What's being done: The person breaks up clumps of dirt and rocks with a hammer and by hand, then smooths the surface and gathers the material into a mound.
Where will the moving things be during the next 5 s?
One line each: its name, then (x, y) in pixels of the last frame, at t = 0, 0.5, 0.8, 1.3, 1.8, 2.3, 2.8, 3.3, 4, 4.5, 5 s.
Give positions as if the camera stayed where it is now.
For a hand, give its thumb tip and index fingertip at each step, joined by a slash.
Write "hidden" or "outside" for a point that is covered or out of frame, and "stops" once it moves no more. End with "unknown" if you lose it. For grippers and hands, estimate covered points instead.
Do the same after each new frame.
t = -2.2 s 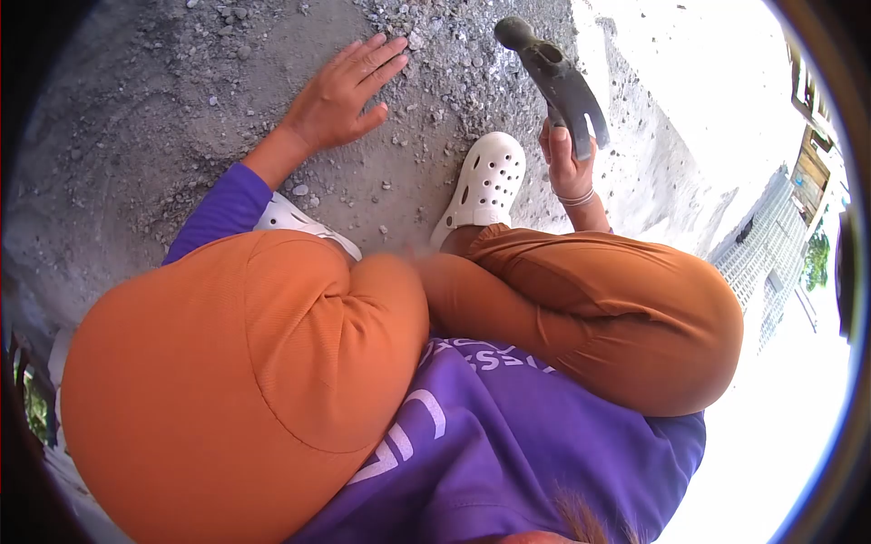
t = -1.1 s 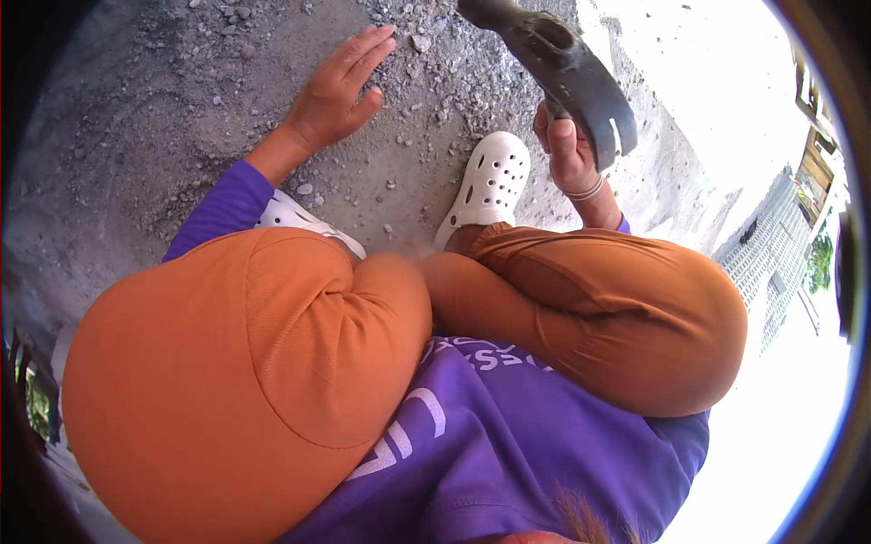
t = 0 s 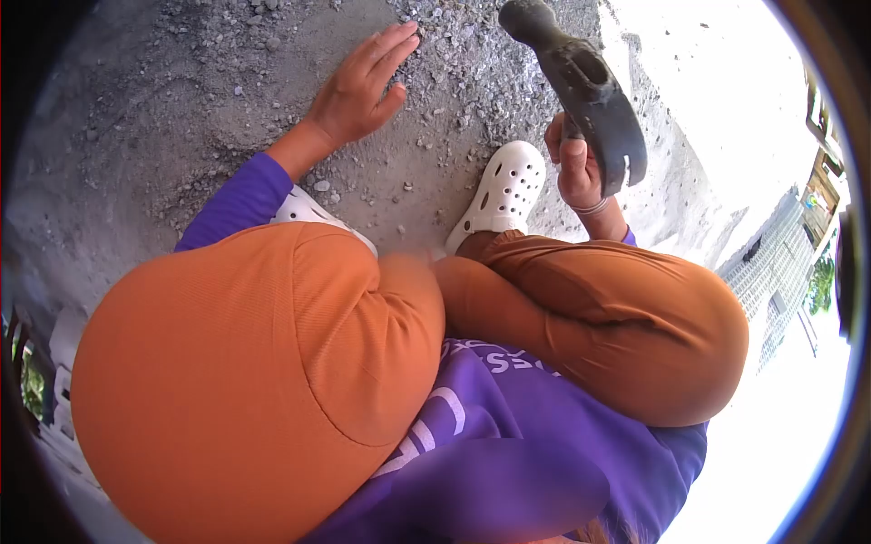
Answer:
claw hammer: (585, 95) (591, 72) (527, 86) (614, 123) (612, 129) stops
left hand: (394, 80)/(419, 39) (399, 80)/(418, 39) (399, 82)/(420, 40) (432, 122)/(469, 91) (433, 180)/(479, 156) (426, 41)/(449, 2) (413, 11)/outside (464, 5)/outside (412, 63)/(437, 15) (434, 143)/(479, 103) (408, 133)/(441, 91)
right hand: (551, 136)/(543, 134) (588, 122)/(561, 139) (536, 109)/(537, 137) (617, 149)/(600, 159) (552, 128)/(568, 91) (518, 29)/outside (506, 16)/outside (500, 40)/(521, 14) (593, 69)/(618, 56) (600, 143)/(611, 149) (617, 134)/(603, 142)

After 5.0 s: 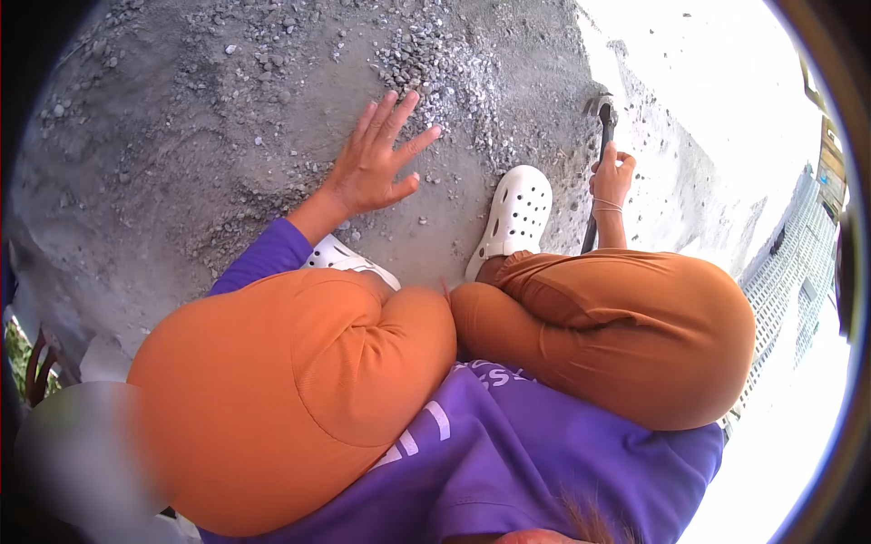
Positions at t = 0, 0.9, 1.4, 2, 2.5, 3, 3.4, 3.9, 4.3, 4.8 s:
claw hammer: (607, 139) (509, 112) (496, 119) (516, 74) (529, 75) (538, 79) (501, 85) (501, 76) (494, 82) (535, 95)
left hand: (414, 170)/(438, 128) (385, 105)/(392, 52) (380, 104)/(391, 50) (377, 103)/(386, 50) (377, 103)/(388, 51) (378, 104)/(390, 51) (378, 105)/(390, 53) (379, 105)/(391, 52) (379, 104)/(389, 50) (439, 97)/(437, 45)
right hand: (616, 144)/(605, 155) (517, 140)/(521, 159) (507, 143)/(511, 158) (515, 116)/(511, 125) (532, 116)/(524, 133) (557, 114)/(533, 143) (515, 105)/(521, 143) (508, 91)/(515, 129) (493, 101)/(505, 125) (550, 105)/(536, 149)

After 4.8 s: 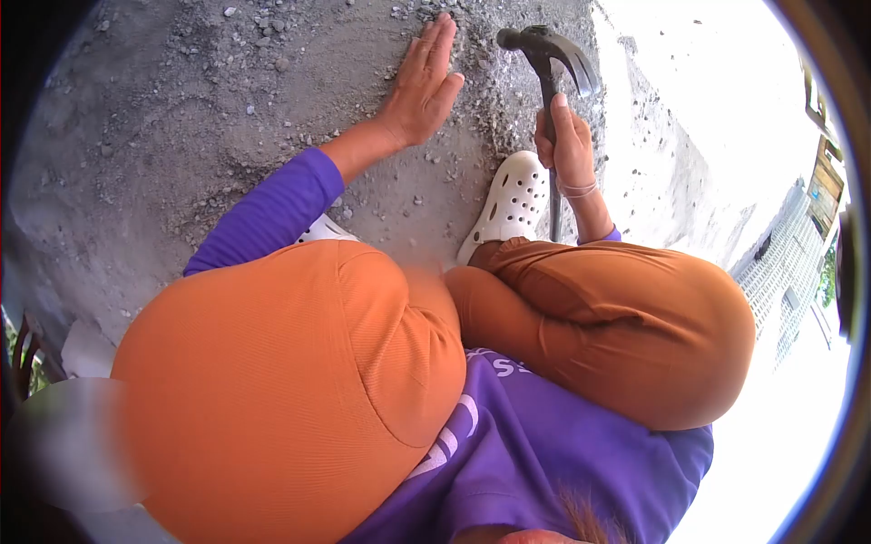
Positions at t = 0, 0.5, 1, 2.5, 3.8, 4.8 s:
claw hammer: (548, 82) (520, 96) (510, 90) (505, 113) (590, 144) (594, 95)
left hand: (449, 74)/(452, 21) (413, 108)/(426, 46) (424, 164)/(443, 115) (410, 215)/(447, 188) (497, 196)/(538, 167) (423, 62)/(428, 17)
right hand: (563, 94)/(544, 136) (524, 118)/(524, 136) (514, 108)/(519, 130) (514, 126)/(522, 143) (600, 153)/(575, 182) (604, 110)/(574, 141)

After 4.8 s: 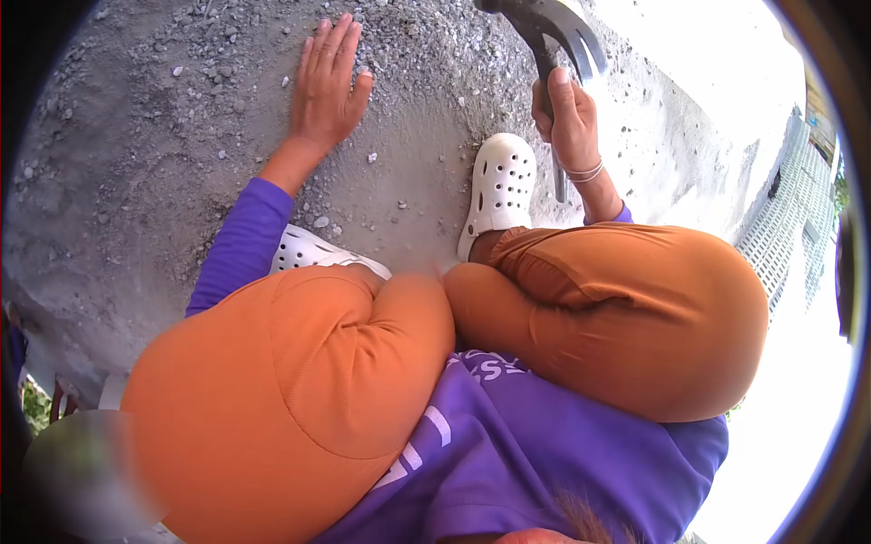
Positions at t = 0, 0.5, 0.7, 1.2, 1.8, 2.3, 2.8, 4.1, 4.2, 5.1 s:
claw hammer: (544, 57) (533, 44) (571, 28) (568, 26) (566, 35) (546, 10) (481, 71) (555, 50) (490, 66) (544, 40)
left hand: (367, 70)/(360, 25) (364, 69)/(360, 26) (363, 68)/(359, 26) (362, 65)/(361, 25) (367, 66)/(360, 26) (366, 70)/(360, 29) (350, 59)/(314, 16) (355, 65)/(356, 22) stops
right hand: (558, 70)/(538, 110) (549, 61)/(535, 101) (584, 49)/(547, 81) (574, 44)/(539, 73) (525, 93)/(513, 85) (563, 32)/(522, 69) (489, 87)/(496, 128) (560, 90)/(530, 104) (500, 78)/(508, 108) (549, 81)/(521, 102)

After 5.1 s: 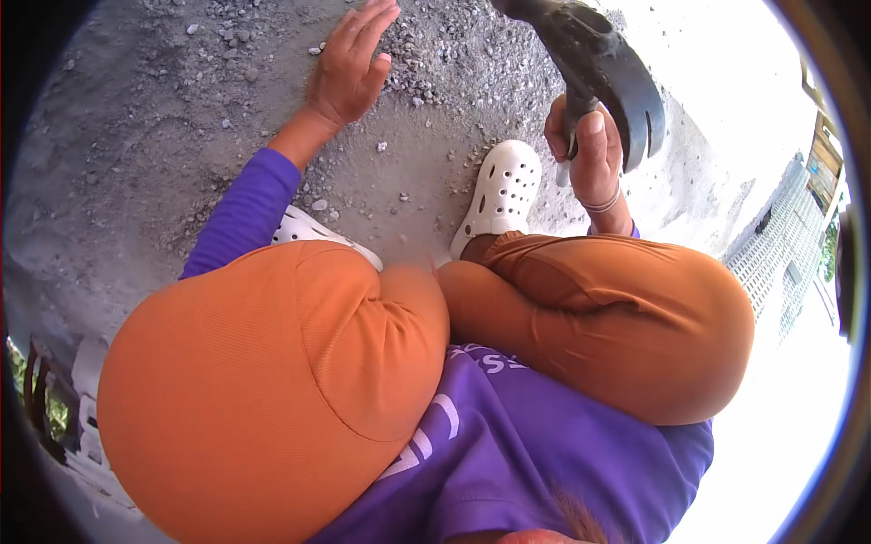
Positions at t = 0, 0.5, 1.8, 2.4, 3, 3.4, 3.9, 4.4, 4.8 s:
claw hammer: (591, 71) (544, 75) (602, 107) stops
left hand: (386, 53)/(390, 10) (385, 52)/(402, 12) (252, 89)/(301, 13) (263, 47)/outside (166, 120)/(169, 73) (326, 44)/outside (416, 47)/(416, 2) (352, 15)/(373, 4) unknown
right hand: (588, 112)/(550, 122) (550, 94)/(542, 129) outside (528, 96)/(539, 59) (427, 38)/outside (454, 65)/(472, 24) (423, 68)/(445, 21) (420, 6)/(388, 2) outside

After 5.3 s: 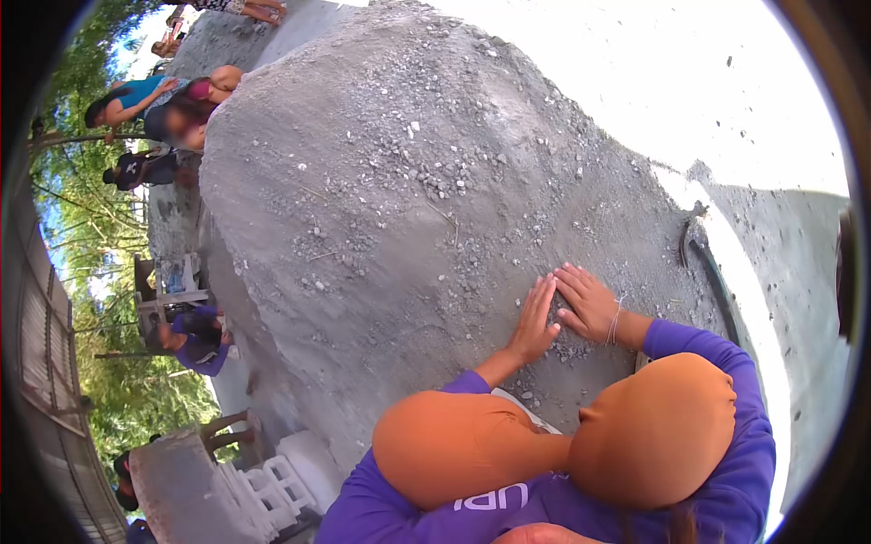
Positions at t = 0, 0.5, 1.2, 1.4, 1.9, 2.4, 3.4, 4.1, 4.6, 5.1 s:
left hand: (562, 324)/(552, 280) (527, 304)/(519, 266) (532, 329)/(543, 300) (522, 320)/(538, 295) (368, 298)/(368, 267) (525, 315)/(511, 275) (490, 318)/(476, 289) (554, 382)/(560, 345) (537, 328)/(510, 292) (558, 338)/(546, 301)
right hand: (562, 316)/(557, 279) (546, 338)/(525, 304) (540, 336)/(542, 306) (529, 313)/(533, 293) (600, 189)/(606, 171) (547, 364)/(529, 331) (574, 152)/(581, 154) (560, 182)/(549, 180) (599, 228)/(603, 198) (549, 318)/(541, 290)

